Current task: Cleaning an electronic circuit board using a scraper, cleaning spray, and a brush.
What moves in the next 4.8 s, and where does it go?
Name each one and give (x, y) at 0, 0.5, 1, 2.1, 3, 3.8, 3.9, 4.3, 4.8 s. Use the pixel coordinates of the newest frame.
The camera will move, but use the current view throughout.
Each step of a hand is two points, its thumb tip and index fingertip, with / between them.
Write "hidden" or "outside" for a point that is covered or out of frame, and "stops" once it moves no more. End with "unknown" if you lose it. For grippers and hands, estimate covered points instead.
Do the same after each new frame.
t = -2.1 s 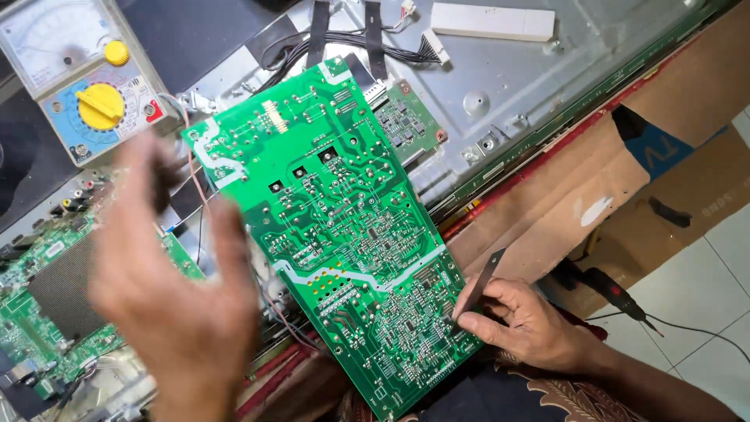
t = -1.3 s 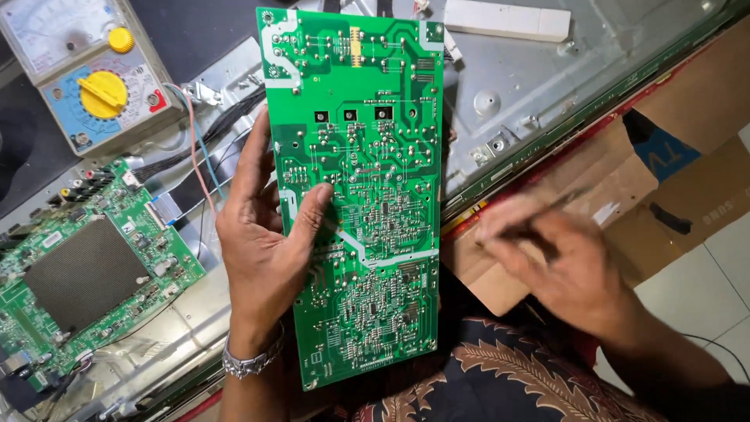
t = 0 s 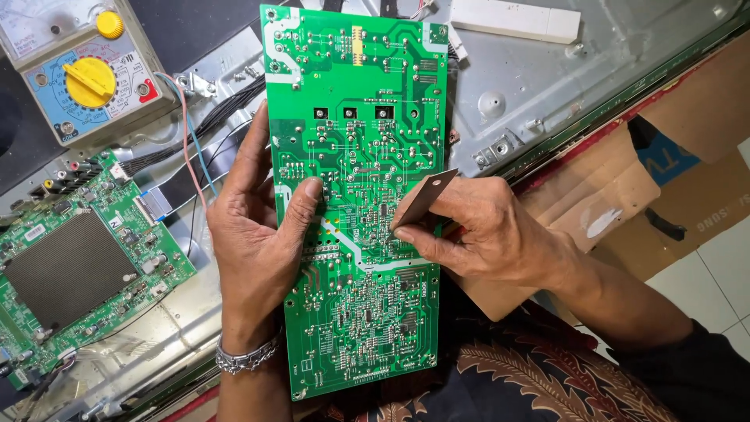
long green circuit board: (356, 202) (353, 200) (354, 200) (357, 204) (356, 204) (321, 175) (318, 177) (311, 172) (308, 171)
flat metal scraper blade: (423, 199) (431, 204) (433, 205) (430, 214) (430, 206) (449, 212) (445, 219) (429, 226) (429, 233)
left hand: (318, 180)/(262, 109) (315, 180)/(259, 109) (316, 178)/(262, 109) (315, 178)/(262, 109) (313, 180)/(260, 110) (281, 181)/(202, 139) (276, 186)/(201, 148) (281, 186)/(203, 149) (280, 186)/(205, 152)
right hand: (400, 235)/(401, 224) (403, 233)/(403, 224) (407, 233)/(406, 224) (397, 235)/(397, 226) (396, 227)/(395, 221) (389, 228)/(395, 220) (393, 221)/(395, 217) (380, 219)/(385, 219) (378, 222)/(378, 218)

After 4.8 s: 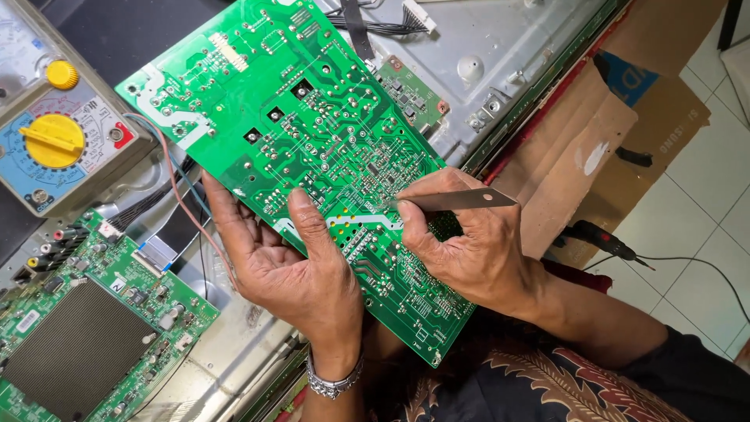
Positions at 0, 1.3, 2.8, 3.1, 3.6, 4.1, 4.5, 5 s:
long green circuit board: (316, 173) (320, 173) (327, 169) (328, 166) (327, 165) (335, 170) (337, 168) (347, 169)
flat metal scraper blade: (457, 200) (461, 196) (485, 159) (474, 164) (478, 156) (486, 131) (467, 134) (485, 87)
left hand: (293, 195)/(206, 180) (295, 195)/(206, 179) (296, 188)/(213, 172) (297, 186)/(211, 170) (296, 189)/(211, 173) (302, 186)/(213, 171) (300, 188)/(216, 170) (304, 182)/(216, 164)
right hand: (404, 204)/(401, 201) (412, 204)/(412, 204) (438, 172)/(434, 174) (428, 175)/(424, 176) (435, 166)/(434, 169) (438, 152)/(431, 150) (432, 157)/(431, 160) (438, 113)/(431, 108)

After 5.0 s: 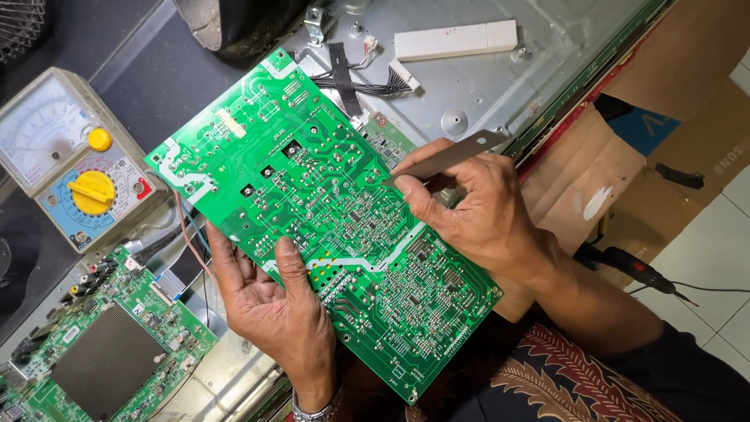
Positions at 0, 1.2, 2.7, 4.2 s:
long green circuit board: (323, 225) (309, 225) (310, 226) (296, 229)
flat metal scraper blade: (448, 157) (411, 170) (408, 164) (381, 189)
right hand: (403, 180)/(399, 174) (382, 191)/(380, 191) (377, 188)/(375, 186) (357, 209)/(357, 209)

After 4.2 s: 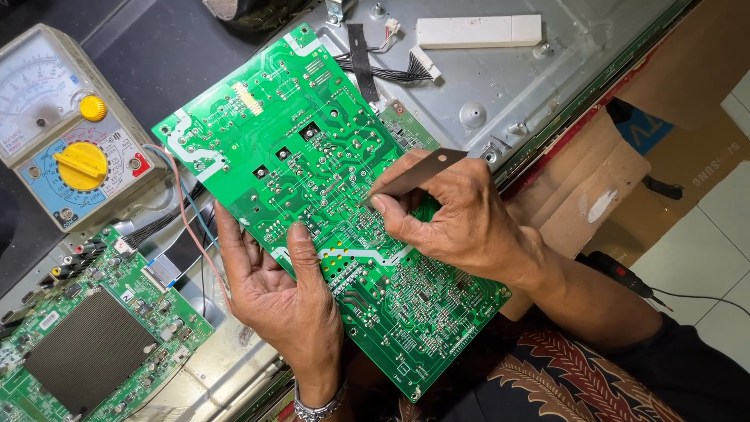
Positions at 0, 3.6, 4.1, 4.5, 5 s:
long green circuit board: (333, 211) outside (355, 211) (346, 200) (359, 203)
flat metal scraper blade: (417, 175) outside stops
red-handled paintbrush: hidden hidden (454, 4) (542, 90) (554, 147)
right hand: (376, 197)/(376, 197) outside (391, 90)/(369, 20) (432, 168)/(404, 154) (497, 202)/(459, 193)

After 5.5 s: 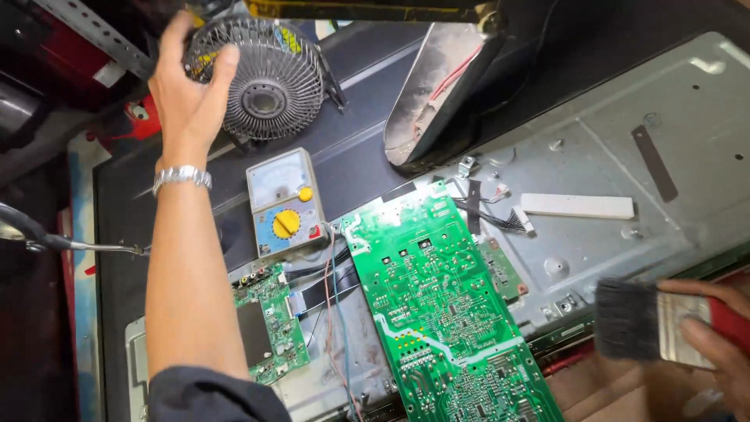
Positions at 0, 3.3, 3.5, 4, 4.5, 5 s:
red-handled paintbrush: (691, 326) hidden hidden outside outside outside
white cleaner can with red star: hidden hidden outside outside (359, 317) (384, 337)
right hand: (683, 324)/(661, 289) outside outside outside outside/(588, 419) outside

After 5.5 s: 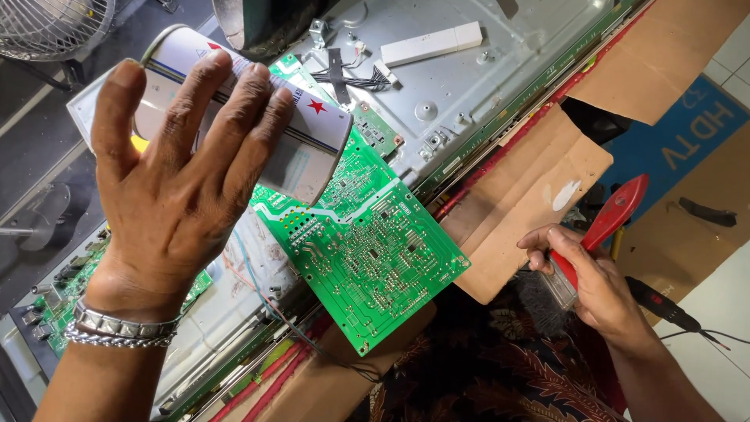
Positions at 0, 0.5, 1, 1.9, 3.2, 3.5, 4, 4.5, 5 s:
white cleaner can with red star: (248, 117) (262, 111) (260, 109) (281, 116) (303, 106) (277, 114) (235, 137) (248, 134) (276, 185)
left hand: (261, 102)/(283, 86) (278, 94)/(299, 83) (279, 97)/(296, 84) (300, 104)/(322, 93) (323, 95)/(345, 85) (291, 106)/(320, 91) (248, 129)/(272, 117) (256, 124)/(280, 112) (294, 175)/(311, 161)

